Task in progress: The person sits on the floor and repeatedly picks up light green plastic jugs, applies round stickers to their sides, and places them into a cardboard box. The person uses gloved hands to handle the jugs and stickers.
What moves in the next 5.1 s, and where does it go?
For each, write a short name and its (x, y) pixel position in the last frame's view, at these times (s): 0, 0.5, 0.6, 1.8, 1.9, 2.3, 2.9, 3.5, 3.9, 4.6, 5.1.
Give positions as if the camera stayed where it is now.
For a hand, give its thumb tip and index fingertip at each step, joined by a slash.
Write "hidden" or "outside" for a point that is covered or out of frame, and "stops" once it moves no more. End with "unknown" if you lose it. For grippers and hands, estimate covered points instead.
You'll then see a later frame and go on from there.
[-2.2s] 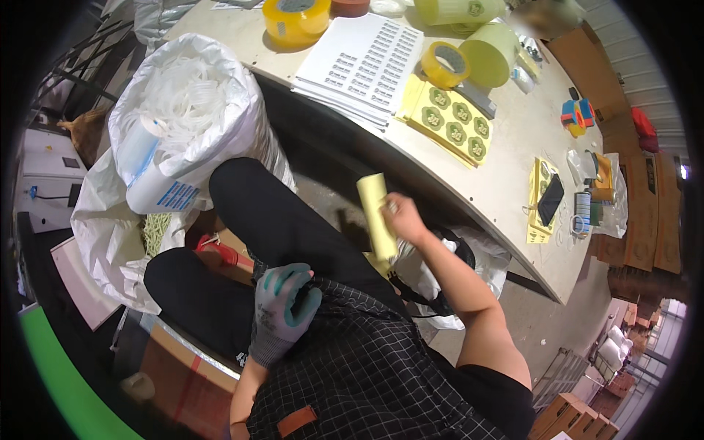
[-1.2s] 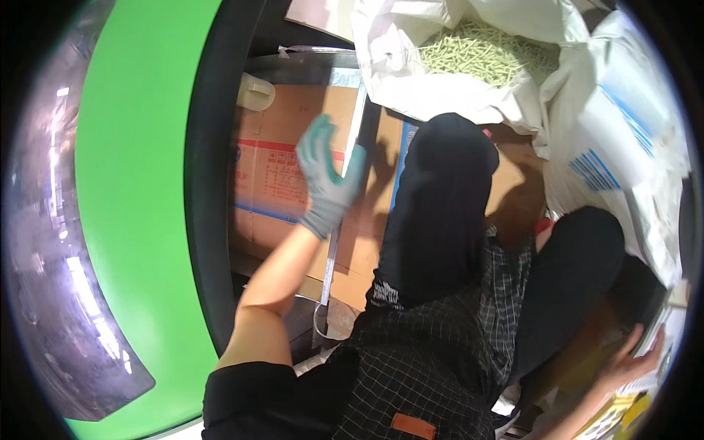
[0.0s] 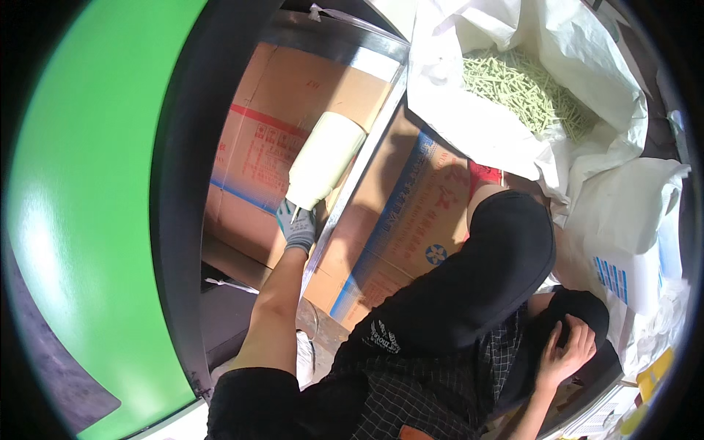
light green plastic jug: (324, 158) (320, 159) (318, 156) (516, 395) (513, 385) (505, 382) (505, 376) (507, 393) (275, 182) (292, 212) (292, 212)
light green plastic jug: hidden hidden hidden hidden hidden hidden hidden (215, 168) (215, 168) (316, 182) (367, 127)
left hand: (312, 206)/(305, 194) (312, 203)/(302, 191) (309, 204)/(299, 192) (544, 401)/(567, 393) (543, 394)/(563, 386) (558, 373)/(568, 360) (550, 392)/(555, 380) (452, 298)/(467, 287) (253, 204)/(261, 204) (335, 151)/(339, 163) (302, 127)/(338, 116)
right hand: (562, 324)/(570, 317) (563, 322)/(569, 315) (555, 321)/(563, 312) (494, 396)/(523, 382) (492, 392)/(516, 379) (479, 394)/(505, 379) (474, 389)/(494, 380) (504, 419)/(540, 391) (468, 336)/(505, 327) (479, 312)/(501, 303) (484, 308)/(510, 294)

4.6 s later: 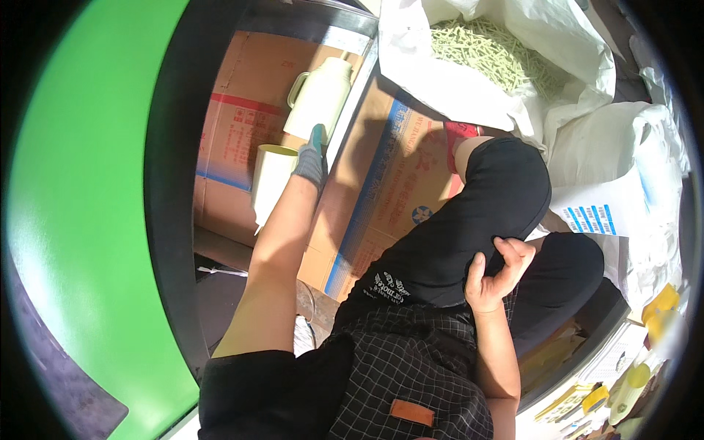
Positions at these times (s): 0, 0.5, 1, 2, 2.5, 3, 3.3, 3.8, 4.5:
light green plastic jug: (319, 100) (347, 73) (572, 313) (520, 352) (517, 357) (522, 362) (523, 351) (288, 141) hidden
left hand: (316, 124)/(321, 137) (289, 90)/(323, 77) (522, 265)/(526, 258) (517, 291)/(526, 274) (526, 274)/(518, 270) (481, 291)/(493, 282) (433, 275)/(445, 247) (262, 126)/(275, 119) (464, 82)/(462, 57)
right hand: (476, 250)/(496, 238) (480, 245)/(503, 228) (623, 363)/(634, 308) (552, 396)/(565, 361) (544, 401)/(562, 365) (546, 414)/(568, 374) (559, 415)/(585, 355) (537, 340)/(552, 325) (469, 422)/(462, 420)

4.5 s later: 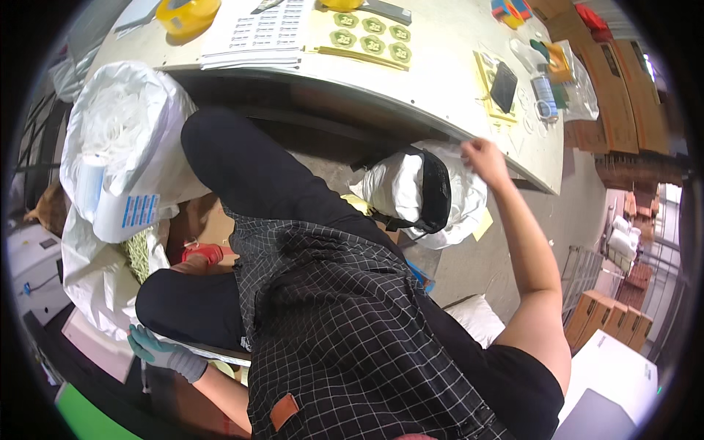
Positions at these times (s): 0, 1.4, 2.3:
black waist bag with strap: (433, 192) (464, 306) outside
left hand: (135, 332)/(129, 324) (161, 261)/(155, 263) (238, 21)/(224, 29)
right hand: (459, 148)/(463, 155) (514, 303)/(523, 297) outside

